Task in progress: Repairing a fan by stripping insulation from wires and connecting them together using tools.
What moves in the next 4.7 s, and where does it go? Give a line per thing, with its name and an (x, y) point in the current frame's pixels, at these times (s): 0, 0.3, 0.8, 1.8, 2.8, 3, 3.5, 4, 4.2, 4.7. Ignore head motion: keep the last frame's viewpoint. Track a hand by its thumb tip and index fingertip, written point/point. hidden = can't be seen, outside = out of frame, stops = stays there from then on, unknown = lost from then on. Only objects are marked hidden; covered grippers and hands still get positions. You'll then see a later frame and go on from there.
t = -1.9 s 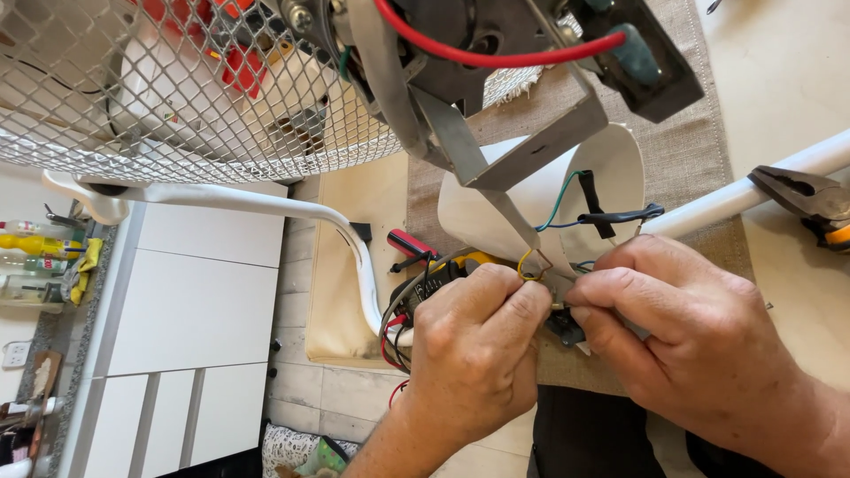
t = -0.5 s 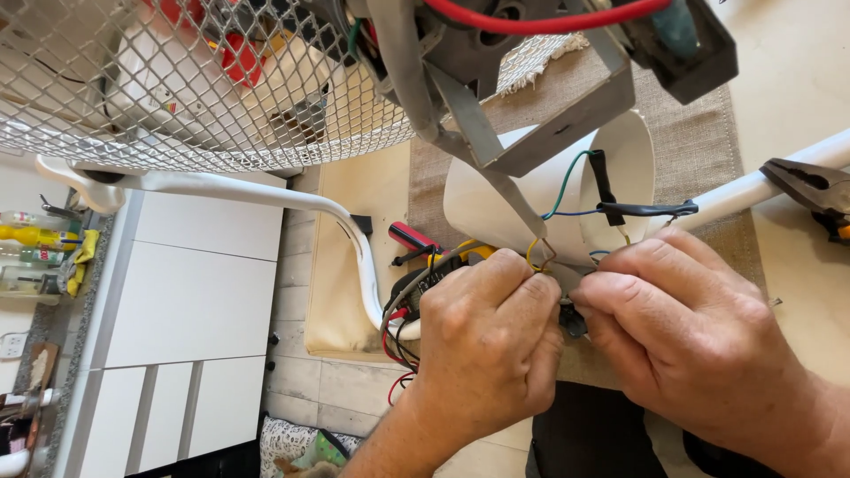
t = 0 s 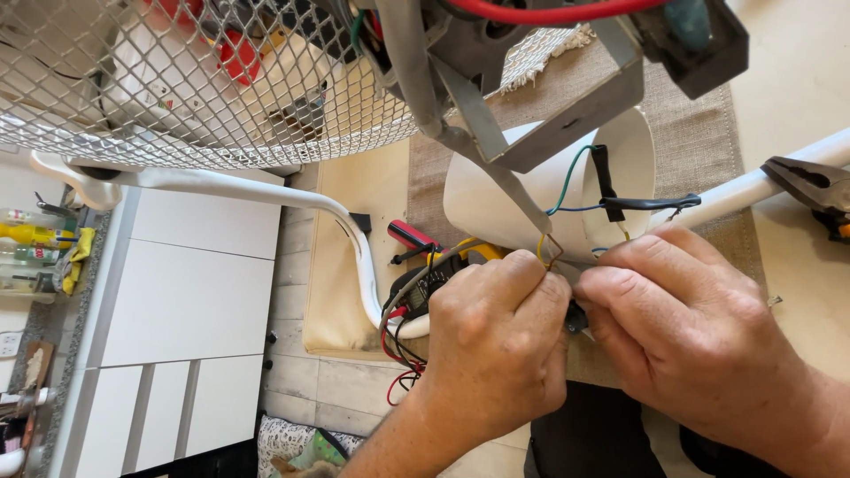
thin grey motor wire: (552, 267) (555, 267) (565, 298) (622, 319) (655, 334) (647, 329) (653, 318) (645, 313) (629, 319) (612, 310)
short switch lead wire: (576, 293) (579, 294) (593, 279) (616, 268) stops
left hand: (546, 301)/(538, 324) (542, 300)/(545, 324) (523, 292)/(554, 292) (567, 316)/(595, 310) (639, 330)/(629, 340) (632, 322)/(620, 336) (634, 317)/(621, 314) (604, 318)/(623, 323) (597, 324)/(605, 321) (591, 323)/(594, 305)
right hand: (590, 280)/(591, 289) (591, 281)/(593, 291) (603, 278)/(606, 279) (650, 320)/(648, 309) (671, 337)/(675, 321) (656, 337)/(662, 321) (650, 331)/(691, 308) (663, 320)/(673, 296) (652, 319)/(662, 309) (634, 298)/(642, 289)

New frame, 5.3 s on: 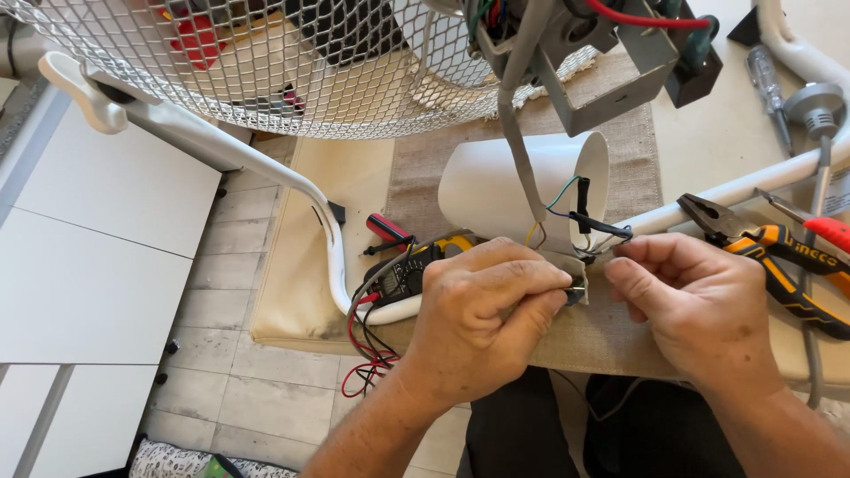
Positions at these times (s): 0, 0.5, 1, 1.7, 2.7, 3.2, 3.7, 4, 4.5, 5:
thin grey motor wire: (574, 288) (563, 287) (561, 279) (550, 270) stops
short switch lead wire: (602, 252) (596, 253) (592, 258) (572, 267) (565, 275) stops
left hand: (564, 285)/(567, 284) (549, 279)/(556, 287) (544, 275)/(552, 280) (537, 266)/(540, 278) (534, 268)/(534, 280) (537, 268)/(536, 280) (535, 275)/(529, 285) (534, 276)/(524, 287) (537, 281)/(526, 293) (542, 272)/(537, 284)
right hand: (610, 265)/(616, 255) (601, 257)/(612, 259) (597, 260)/(611, 255) (574, 262)/(582, 268) (572, 256)/(579, 272) (571, 255)/(578, 272) (570, 256)/(574, 271) (567, 258)/(570, 271) (567, 260)/(573, 272) (573, 259)/(579, 274)

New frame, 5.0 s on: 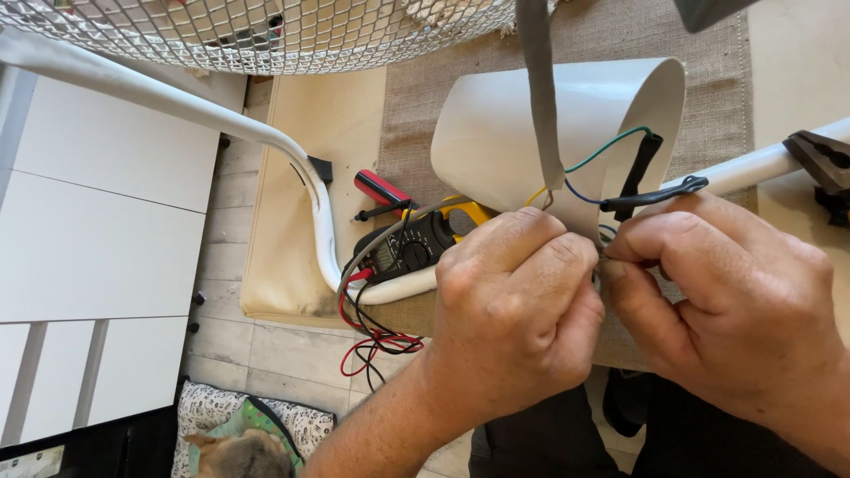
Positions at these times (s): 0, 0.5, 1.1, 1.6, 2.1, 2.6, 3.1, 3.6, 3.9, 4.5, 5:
short switch lead wire: (604, 252) (610, 252) (612, 252) (622, 251) (618, 252) (615, 253) (615, 253) (613, 254) (611, 255) (606, 249) (610, 256)
left hand: (576, 265)/(567, 285) (569, 258)/(573, 275) (576, 255)/(584, 265) (587, 251)/(595, 261) (581, 251)/(588, 263) (579, 255)/(587, 263) (578, 258)/(585, 265) (576, 257)/(582, 270) (577, 265)/(567, 288) (574, 273)/(557, 289) (572, 272)/(565, 279)
right hand: (619, 236)/(627, 258) (622, 233)/(629, 255) (626, 237)/(635, 249) (619, 255)/(626, 259) (625, 232)/(635, 241) (630, 230)/(632, 236) (627, 227)/(633, 235) (628, 231)/(631, 237) (624, 241)/(623, 247) (614, 254)/(625, 260) (623, 260)/(632, 257)

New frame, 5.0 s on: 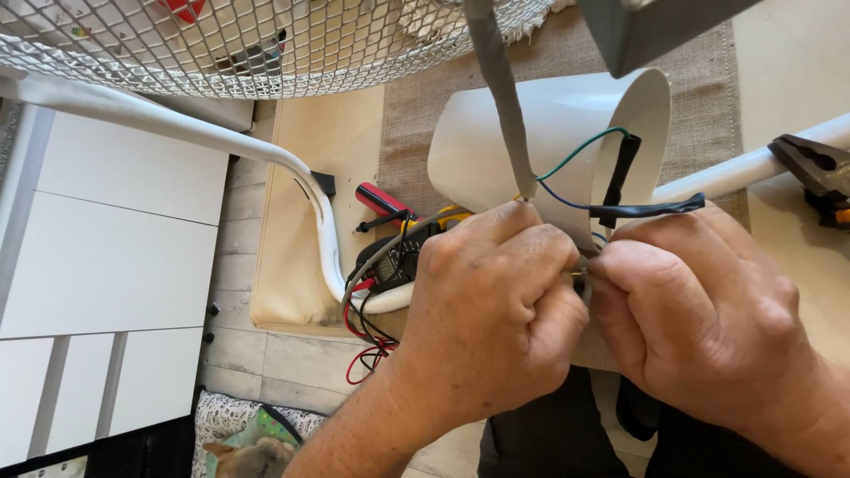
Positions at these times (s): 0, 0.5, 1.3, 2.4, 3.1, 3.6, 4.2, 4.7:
thin grey motor wire: (575, 272) (581, 266) (556, 237) (546, 224) (557, 231) (554, 229) (598, 269) (544, 249)
short switch lead wire: (588, 266) (591, 260) (581, 264) (584, 266) (586, 264) (588, 266) (596, 263) (611, 267)
left hand: (550, 282)/(543, 289) (554, 280)/(543, 298) (581, 288)/(577, 278) (568, 281)/(569, 300) (576, 287)/(582, 286) (577, 279)/(574, 305) (566, 281)/(585, 276) (557, 293)/(577, 281)
right hand: (599, 270)/(609, 266) (607, 251)/(614, 273) (596, 276)/(619, 287) (599, 273)/(629, 285) (598, 273)/(616, 285) (610, 282)/(641, 303) (619, 267)/(630, 270) (619, 291)/(625, 252)

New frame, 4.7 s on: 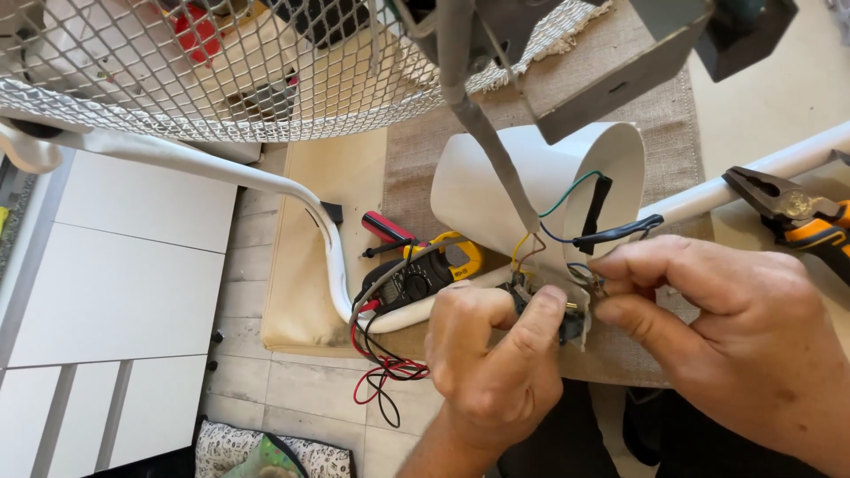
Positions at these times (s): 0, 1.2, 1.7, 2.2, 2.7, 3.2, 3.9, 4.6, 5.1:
short switch lead wire: (590, 281) (591, 296) (593, 295) (585, 294) (586, 289) (584, 288) (580, 290) (577, 293) (573, 296)
left hand: (540, 303)/(556, 292) (527, 306)/(541, 299) (520, 306)/(533, 305) (515, 301)/(529, 303) (524, 305)/(532, 301) (525, 299)/(532, 291) (524, 301)/(537, 292) (537, 301)/(542, 295) (542, 294)/(557, 298)
right hand: (597, 303)/(602, 268) (589, 312)/(598, 290) (604, 305)/(596, 285) (592, 289)/(593, 297) (587, 291)/(593, 292) (586, 286)/(593, 285) (582, 284)/(588, 285) (581, 281)/(588, 286) (577, 288)/(581, 287)

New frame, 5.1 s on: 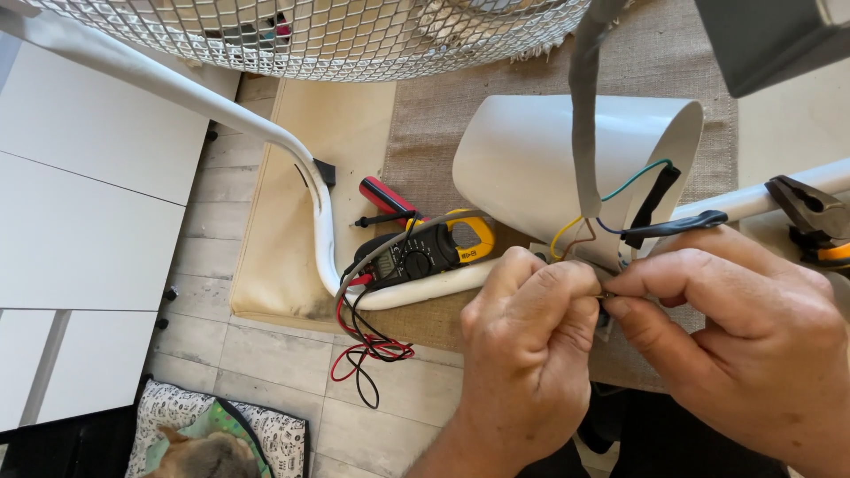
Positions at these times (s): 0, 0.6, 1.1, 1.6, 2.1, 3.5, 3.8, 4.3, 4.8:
thin grey motor wire: (574, 250) (575, 247) (576, 247) (582, 247) (583, 255) (604, 266) (602, 260) (583, 271) (581, 275)
short switch lead wire: (607, 291) (608, 293) (609, 293) (608, 292) (611, 298) (601, 307) (604, 309) (593, 309) (601, 315)
left hand: (586, 285)/(599, 292) (588, 285)/(600, 296) (588, 285)/(601, 292) (585, 298)/(586, 310) (576, 303)/(597, 292) (635, 347)/(644, 337) (608, 307)/(618, 294) (591, 307)/(574, 296) (589, 307)/(558, 292)
right hand: (613, 282)/(617, 282) (611, 287)/(617, 282) (612, 288)/(618, 283) (621, 281)/(620, 294) (616, 294)/(623, 301) (623, 342)/(652, 353) (608, 320)/(633, 328) (608, 318)/(619, 319) (617, 306)/(628, 323)

